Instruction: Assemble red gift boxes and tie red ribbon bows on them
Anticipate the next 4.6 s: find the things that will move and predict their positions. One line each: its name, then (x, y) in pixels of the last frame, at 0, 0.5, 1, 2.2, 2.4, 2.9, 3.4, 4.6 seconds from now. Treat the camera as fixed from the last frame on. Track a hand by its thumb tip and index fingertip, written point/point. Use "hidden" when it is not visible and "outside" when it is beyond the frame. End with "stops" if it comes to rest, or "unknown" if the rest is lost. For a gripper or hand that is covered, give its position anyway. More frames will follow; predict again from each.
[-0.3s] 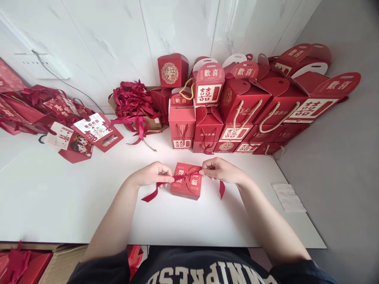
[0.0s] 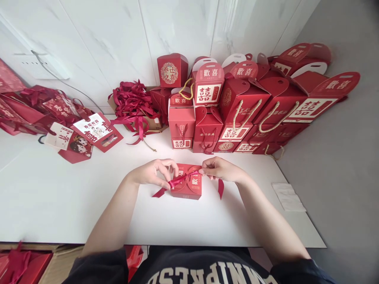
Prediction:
left hand: (171, 190)/(170, 189) (187, 172)/(187, 175) (186, 178)/(188, 175) (187, 179)/(182, 176) (187, 176)/(182, 175) (187, 177)/(182, 175) (187, 176)/(183, 176) (187, 173)/(183, 175)
right hand: (199, 173)/(209, 176) (204, 175)/(207, 179) (191, 177)/(180, 178) (188, 176)/(189, 173) (190, 174)/(190, 175) (189, 177)/(187, 173) (189, 176)/(189, 177) (191, 177)/(188, 181)

